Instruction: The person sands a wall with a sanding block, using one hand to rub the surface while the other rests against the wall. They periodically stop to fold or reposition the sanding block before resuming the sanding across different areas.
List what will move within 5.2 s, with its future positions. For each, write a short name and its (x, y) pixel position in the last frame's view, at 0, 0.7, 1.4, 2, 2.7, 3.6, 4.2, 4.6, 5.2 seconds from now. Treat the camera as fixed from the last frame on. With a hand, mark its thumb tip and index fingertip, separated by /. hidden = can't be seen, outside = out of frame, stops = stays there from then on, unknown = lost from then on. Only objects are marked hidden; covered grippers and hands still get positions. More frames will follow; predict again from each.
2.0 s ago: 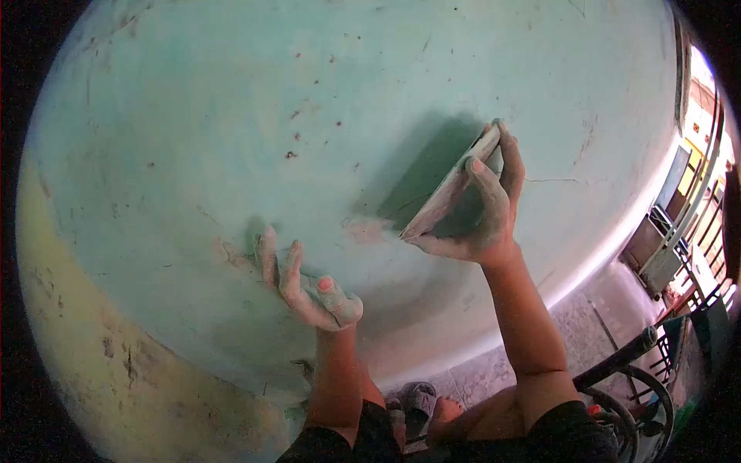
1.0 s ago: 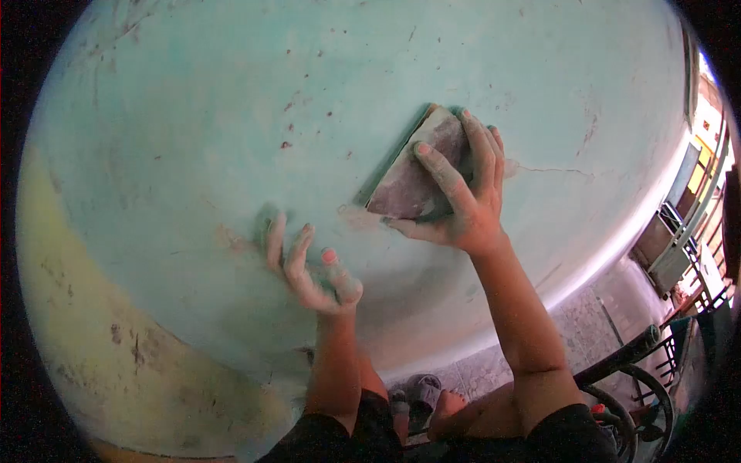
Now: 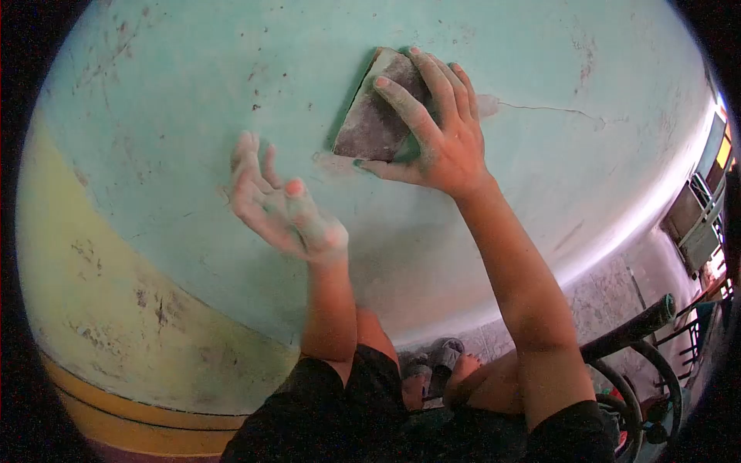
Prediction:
folded gray sandpaper pad: (377, 111) (380, 111) (399, 99) (406, 111) (383, 65) outside (212, 75) (196, 75) outside
left hand: (295, 183)/(246, 153) (317, 190)/(295, 167) (316, 191)/(285, 181) (307, 195)/(279, 186) (307, 196)/(278, 192) (313, 200)/(285, 188) (311, 192)/(285, 182) (316, 192)/(286, 187) (318, 195)/(287, 188)
right hand: (372, 159)/(375, 81) (376, 161)/(377, 85) (379, 155)/(400, 68) (401, 152)/(398, 74) (397, 111)/(354, 30) (292, 10)/outside (259, 84)/(189, 72) (240, 90)/(159, 72) (186, 28)/outside

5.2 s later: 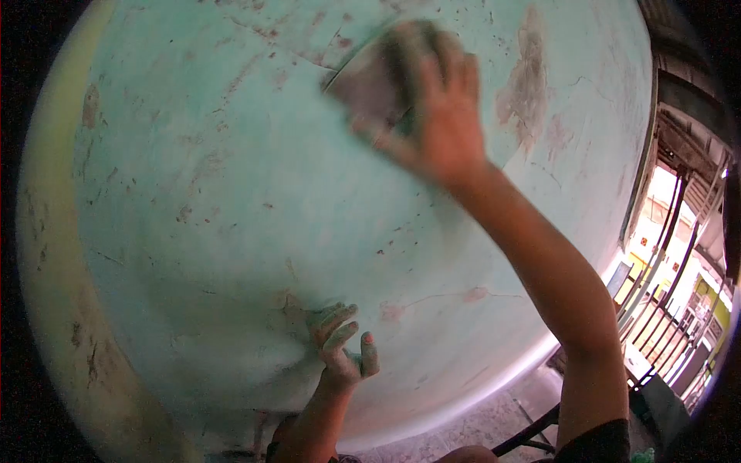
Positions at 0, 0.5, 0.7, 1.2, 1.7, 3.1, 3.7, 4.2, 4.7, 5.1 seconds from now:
folded gray sandpaper pad: (380, 79) (346, 175) (395, 123) (368, 126) (312, 231) (295, 123) (362, 83) (465, 294) (449, 338) (452, 334)
left hand: (367, 336)/(350, 326) (365, 337)/(348, 328) (366, 335)/(352, 327) (376, 336)/(360, 326) (268, 326)/(212, 295) (276, 287)/(224, 269) (275, 290)/(224, 276) (270, 351)/(220, 314) (389, 332)/(377, 300) (383, 332)/(378, 299)
right hand: (358, 130)/(395, 39) (357, 223)/(329, 151) (392, 169)/(411, 79) (362, 175)/(367, 87) (336, 278)/(281, 231) (303, 170)/(287, 89) (343, 128)/(380, 43) (472, 338)/(475, 252) (488, 338)/(435, 327) (494, 336)/(441, 321)

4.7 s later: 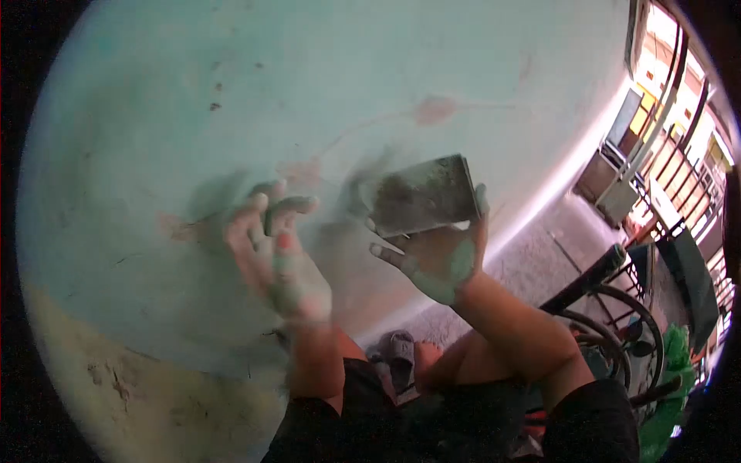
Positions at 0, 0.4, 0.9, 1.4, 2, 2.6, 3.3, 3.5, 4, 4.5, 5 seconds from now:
folded gray sandpaper pad: (424, 197) (424, 190) (431, 190) (453, 188) (425, 213) (346, 287) (289, 338) (296, 334) (144, 281) (77, 180) (57, 122)
left hand: (276, 237)/(254, 190) (276, 236)/(263, 185) (322, 202)/(365, 160) (388, 223)/(421, 171) (423, 238)/(395, 180) (357, 355)/(304, 216) (261, 390)/(257, 254) (312, 404)/(272, 257) (183, 245)/(88, 268) (132, 173)/(44, 137) unknown
right hand: (484, 184)/(398, 185) (493, 181)/(403, 174) (401, 265)/(490, 151) (442, 262)/(473, 133) (443, 286)/(438, 149) (359, 354)/(346, 221) (354, 389)/(308, 316) (353, 389)/(304, 317) (366, 353)/(324, 268) (367, 81)/outside (351, 87)/(379, 26)

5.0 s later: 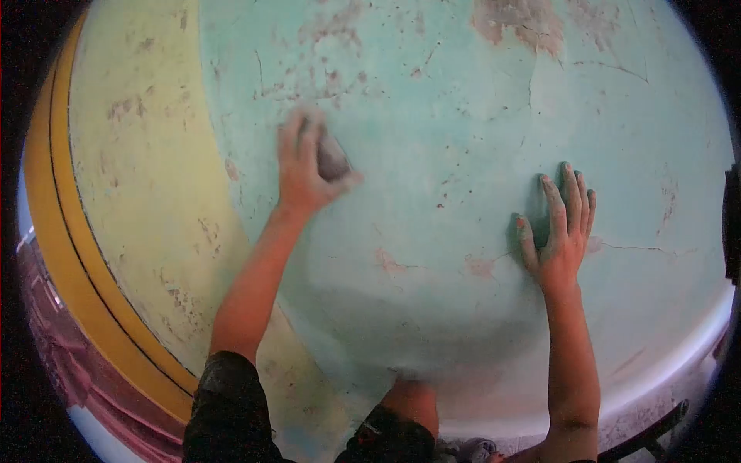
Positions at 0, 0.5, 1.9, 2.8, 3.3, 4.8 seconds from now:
folded gray sandpaper pad: (326, 153) (351, 155) (386, 148) (415, 160) (443, 201) (415, 149)
left hand: (367, 187)/(335, 122) (383, 168)/(340, 113) (418, 194)/(401, 115) (441, 191)/(412, 116) (454, 238)/(457, 166) (440, 177)/(414, 102)

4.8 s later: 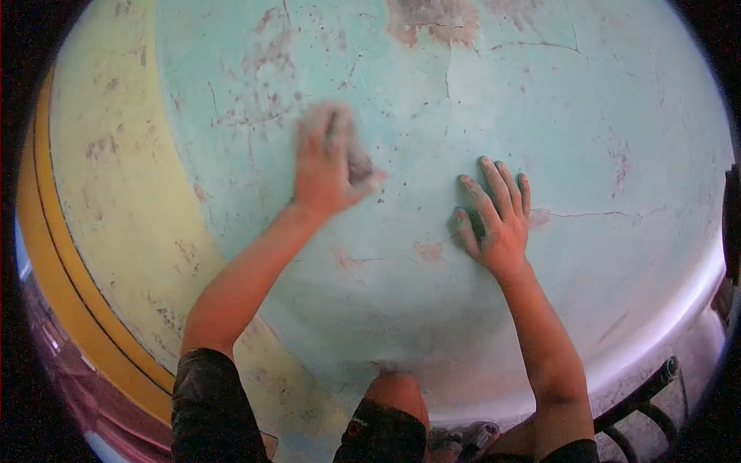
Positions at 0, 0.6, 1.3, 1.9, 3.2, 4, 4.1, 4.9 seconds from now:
folded gray sandpaper pad: (350, 153) (373, 179) (365, 204) (335, 190) (381, 208) (387, 183) (353, 133) (380, 151)
left hand: (378, 175)/(342, 112) (389, 221)/(394, 162) (387, 231)/(364, 169) (362, 206)/(314, 158) (395, 233)/(377, 174) (413, 217)/(393, 147) (383, 156)/(336, 96) (393, 188)/(390, 116)

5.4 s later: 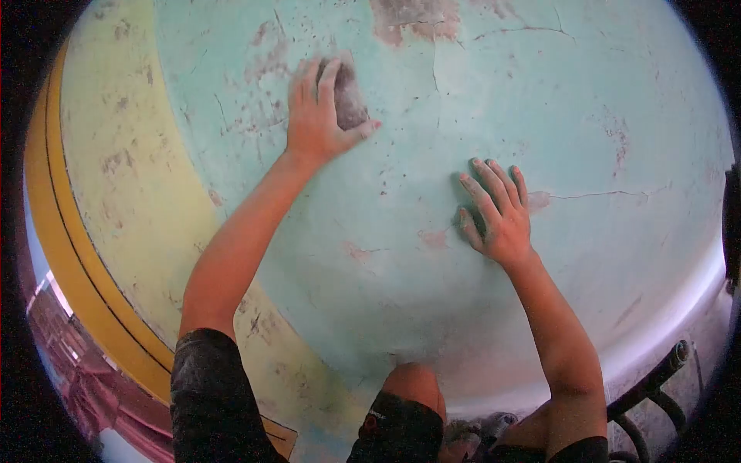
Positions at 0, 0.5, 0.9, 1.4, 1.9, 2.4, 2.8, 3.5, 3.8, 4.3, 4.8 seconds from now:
folded gray sandpaper pad: (345, 97) (365, 130) (384, 189) (353, 188) (328, 184) (325, 211) (311, 229) (286, 241) (291, 228) (307, 230) (345, 243)
left hand: (379, 139)/(352, 72) (386, 167)/(365, 94) (389, 205)/(376, 147) (377, 213)/(345, 158) (354, 200)/(314, 155) (338, 230)/(315, 190) (325, 241)/(292, 206) (312, 255)/(269, 225) (323, 244)/(269, 217) (342, 255)/(279, 222) (297, 284)/(315, 203)

